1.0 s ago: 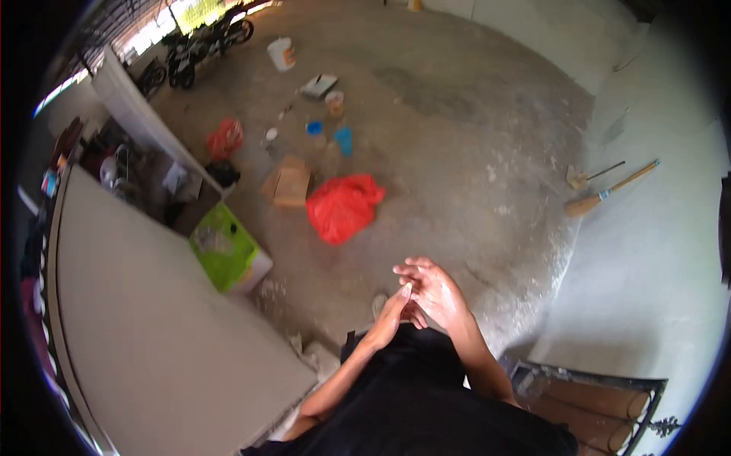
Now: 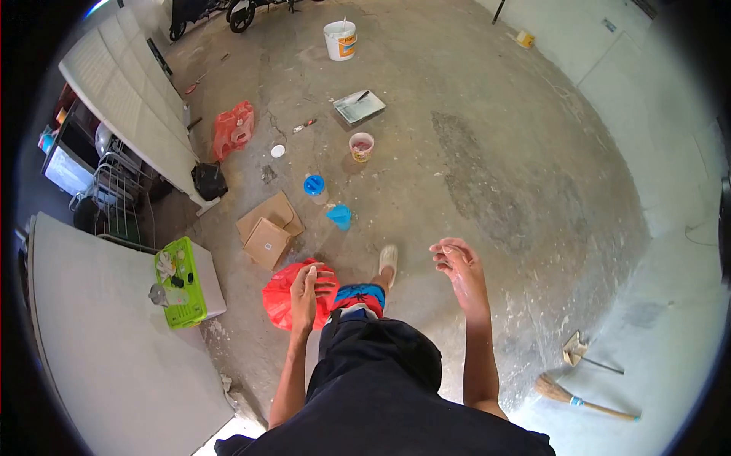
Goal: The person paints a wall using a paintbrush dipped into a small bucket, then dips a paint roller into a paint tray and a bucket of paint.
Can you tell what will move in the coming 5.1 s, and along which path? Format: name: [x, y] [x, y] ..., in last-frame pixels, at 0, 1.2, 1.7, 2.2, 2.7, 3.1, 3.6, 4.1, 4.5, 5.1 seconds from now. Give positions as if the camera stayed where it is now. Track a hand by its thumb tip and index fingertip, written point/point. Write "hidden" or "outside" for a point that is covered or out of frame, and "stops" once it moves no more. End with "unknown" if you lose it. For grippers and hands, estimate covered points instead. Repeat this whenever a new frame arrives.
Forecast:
small paint roller with black handle: [355, 100] [355, 100] [355, 100] [350, 105] [360, 93] [370, 85] [356, 93] [368, 89] [367, 86] [361, 91]
left hand: [312, 267]/[322, 263] [386, 31]/[387, 35] [364, 62]/[362, 67] [376, 84]/[377, 90] [375, 77]/[376, 84] [380, 74]/[379, 78] [381, 76]/[382, 80] stops
right hand: [448, 249]/[442, 243] [414, 23]/[412, 26] [382, 66]/[378, 67] [362, 98]/[360, 98] [376, 86]/[374, 85] [386, 77]/[385, 77] [371, 87]/[372, 88] [383, 81]/[382, 81] [384, 85]/[386, 83] [369, 99]/[372, 100]

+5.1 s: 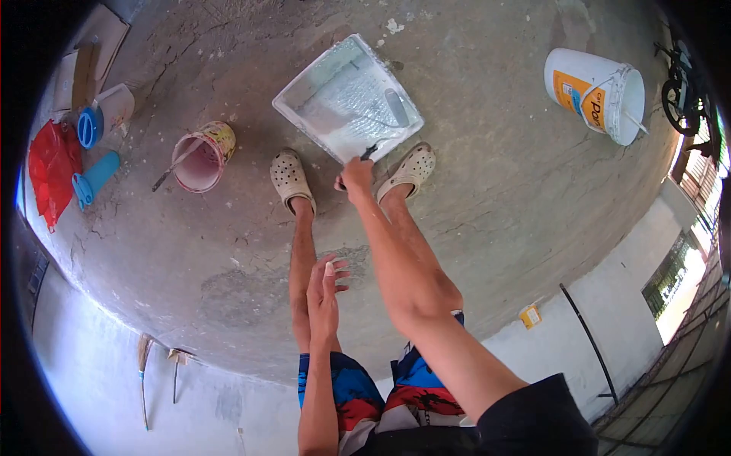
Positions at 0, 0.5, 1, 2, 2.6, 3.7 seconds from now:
small paint roller with black handle: [389, 127] [344, 116] [392, 153] [671, 192] [617, 102] [605, 94]
left hand: [326, 267]/[336, 257] [322, 262]/[333, 254] [328, 267]/[338, 258] [671, 209]/[659, 197] [626, 123]/[629, 110] [618, 124]/[620, 109]
right hand: [355, 155]/[354, 162] [364, 166]/[371, 161] [418, 201]/[420, 194] [651, 215]/[646, 214] [611, 121]/[607, 121] [601, 113]/[596, 113]

